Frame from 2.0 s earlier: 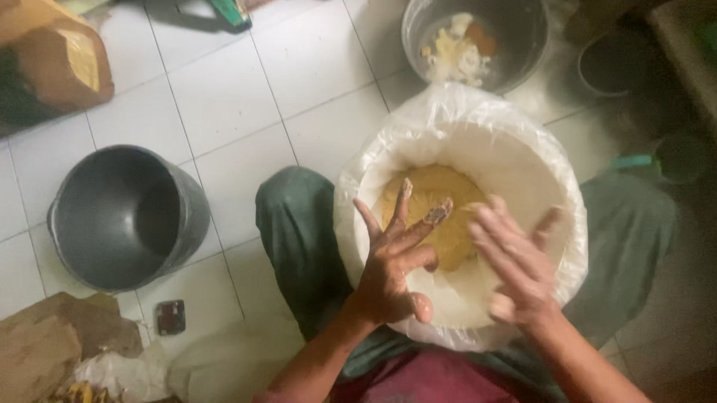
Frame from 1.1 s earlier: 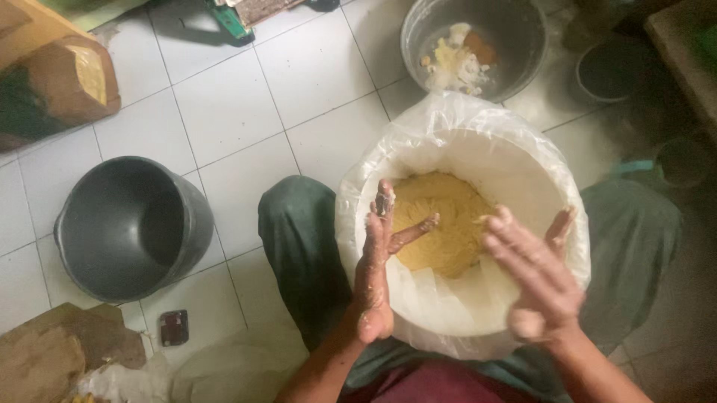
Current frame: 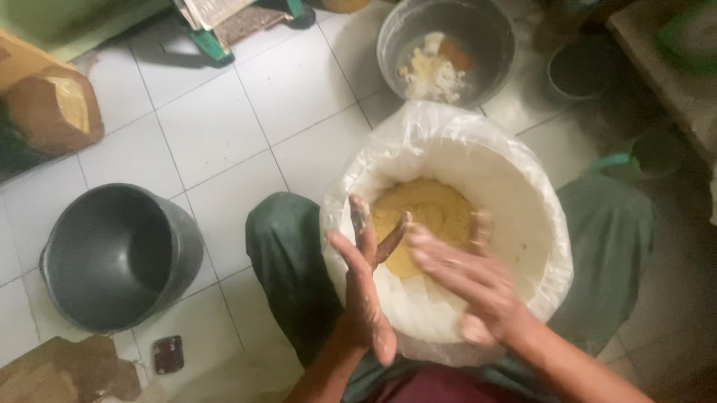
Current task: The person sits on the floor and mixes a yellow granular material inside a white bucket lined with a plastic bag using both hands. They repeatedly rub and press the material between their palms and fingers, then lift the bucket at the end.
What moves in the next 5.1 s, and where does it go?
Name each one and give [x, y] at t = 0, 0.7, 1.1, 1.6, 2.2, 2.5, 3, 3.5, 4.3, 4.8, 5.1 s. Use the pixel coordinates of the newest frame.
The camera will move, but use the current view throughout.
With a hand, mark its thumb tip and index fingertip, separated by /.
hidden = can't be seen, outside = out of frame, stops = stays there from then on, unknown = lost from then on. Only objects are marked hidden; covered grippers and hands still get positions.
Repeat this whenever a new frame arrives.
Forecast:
left hand: [383, 370]/[327, 236] [380, 355]/[329, 230] [367, 349]/[328, 224] [387, 357]/[336, 225] [290, 255]/[362, 205] [285, 256]/[355, 201] [290, 245]/[362, 196] [288, 245]/[350, 192] [256, 255]/[317, 197] [284, 250]/[335, 193] [287, 247]/[338, 189]
right hand: [457, 327]/[419, 252] [435, 296]/[405, 241] [407, 311]/[387, 252] [413, 304]/[396, 240] [455, 306]/[416, 240] [438, 305]/[407, 240] [498, 301]/[458, 236] [426, 373]/[390, 298] [461, 257]/[437, 216] [401, 225]/[399, 203] [404, 241]/[398, 218]

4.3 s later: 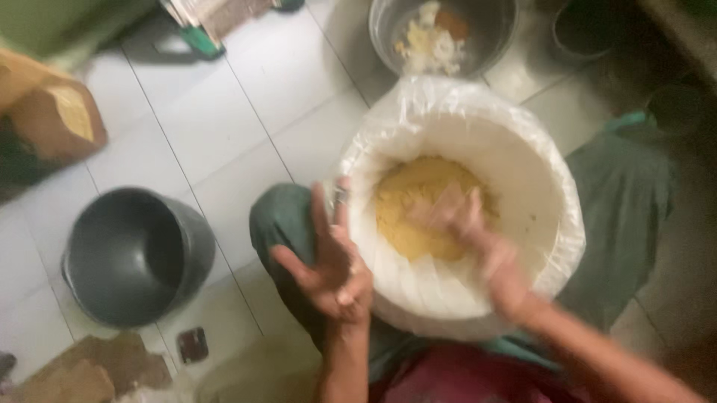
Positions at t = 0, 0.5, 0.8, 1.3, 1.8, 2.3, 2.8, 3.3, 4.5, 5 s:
left hand: [259, 248]/[314, 184] [287, 240]/[333, 178] [289, 238]/[336, 174] [287, 236]/[338, 174] [285, 244]/[318, 175] [316, 204]/[346, 154] [317, 213]/[363, 156] [290, 223]/[334, 151] [313, 240]/[376, 170] [326, 212]/[353, 160]
right hand: [465, 234]/[439, 194] [405, 205]/[403, 183] [410, 221]/[403, 198] [404, 206]/[392, 179] [524, 111]/[433, 147] [549, 175]/[431, 179] [445, 246]/[397, 228] [428, 291]/[424, 209] [517, 178]/[428, 178] [454, 304]/[442, 213]

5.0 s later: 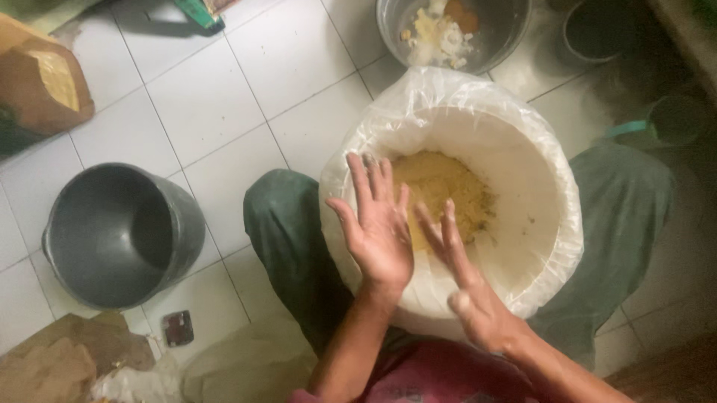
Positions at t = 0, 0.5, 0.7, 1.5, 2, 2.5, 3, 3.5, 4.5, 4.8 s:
left hand: [326, 203]/[355, 151] [338, 197]/[380, 156] [360, 197]/[390, 161] [357, 187]/[430, 155] [360, 194]/[402, 161] [429, 204]/[416, 152] [408, 174]/[372, 134] [337, 187]/[359, 135] [490, 209]/[428, 158] [501, 237]/[522, 212]
right hand: [452, 305]/[444, 211] [411, 254]/[418, 192] [421, 256]/[413, 203] [499, 183]/[422, 197] [470, 307]/[443, 199] [438, 251]/[428, 220] [413, 309]/[406, 255] [429, 306]/[408, 261] [551, 264]/[468, 194] [611, 185]/[502, 119]

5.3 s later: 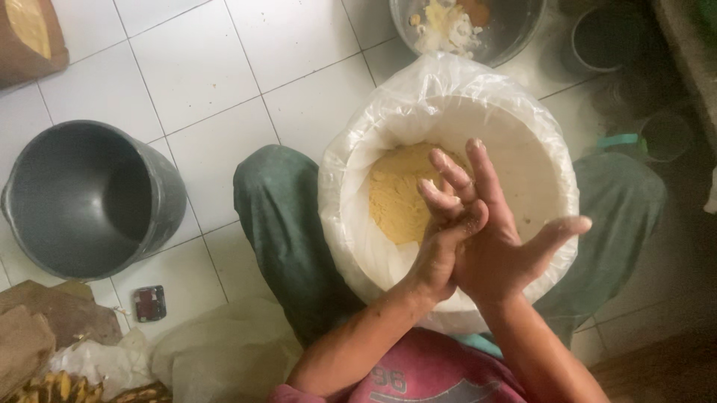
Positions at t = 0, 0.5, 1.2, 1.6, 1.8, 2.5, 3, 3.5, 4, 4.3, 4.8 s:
left hand: [473, 211]/[467, 177] [460, 201]/[448, 148] [369, 180]/[403, 154] [357, 171]/[448, 157] [356, 174]/[444, 163] [458, 220]/[435, 171] [393, 163]/[399, 149] [373, 173]/[407, 157] [430, 194]/[417, 160] [479, 215]/[469, 172] [496, 239]/[475, 234]
right hand: [598, 230]/[471, 147] [458, 192]/[457, 142] [438, 208]/[433, 164] [518, 196]/[437, 173] [521, 208]/[438, 180] [475, 207]/[446, 158] [488, 302]/[432, 258] [413, 259]/[410, 203] [422, 238]/[433, 180] [416, 235]/[432, 184] [394, 240]/[391, 189]

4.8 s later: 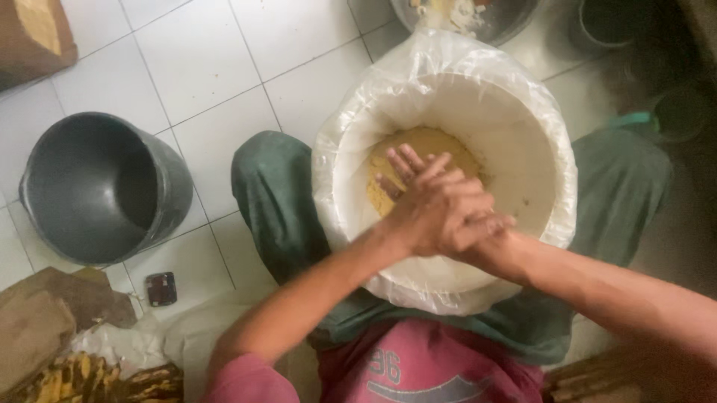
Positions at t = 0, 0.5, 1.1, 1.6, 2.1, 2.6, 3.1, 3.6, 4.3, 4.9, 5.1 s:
left hand: [494, 221]/[474, 218] [495, 220]/[489, 175] [471, 150]/[476, 122] [452, 181]/[428, 137] [465, 189]/[457, 145] [456, 156]/[440, 127] [461, 171]/[425, 137] [402, 139]/[438, 137] [475, 198]/[443, 158] [464, 189]/[458, 165] [436, 155]/[436, 134]
right hand: [393, 225]/[389, 174] [428, 214]/[421, 177] [434, 194]/[396, 190] [435, 192]/[411, 174] [427, 213]/[400, 198] [444, 221]/[406, 211] [472, 196]/[443, 177] [491, 193]/[424, 187] [535, 174]/[457, 142] [459, 211]/[442, 191] [447, 234]/[441, 200]

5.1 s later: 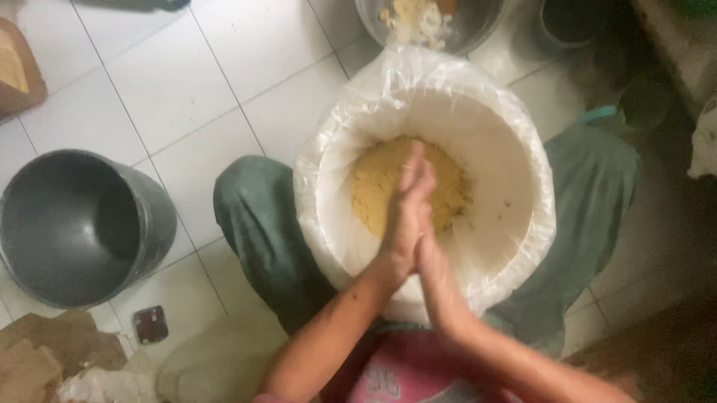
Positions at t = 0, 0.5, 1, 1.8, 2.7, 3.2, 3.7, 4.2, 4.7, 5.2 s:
left hand: [414, 166]/[413, 144] [346, 160]/[380, 141] [328, 177]/[368, 137] [362, 181]/[380, 144] [405, 182]/[359, 149] [462, 195]/[426, 148] [499, 245]/[442, 183] [506, 238]/[491, 220] [506, 249]/[498, 221] [477, 205]/[456, 153]
right hand: [432, 242]/[424, 207] [467, 243]/[437, 234] [462, 221]/[428, 184] [391, 334]/[400, 234] [390, 259]/[382, 211] [403, 238]/[378, 202] [410, 229]/[376, 198] [438, 215]/[394, 183] [423, 197]/[395, 178] [441, 200]/[414, 160]

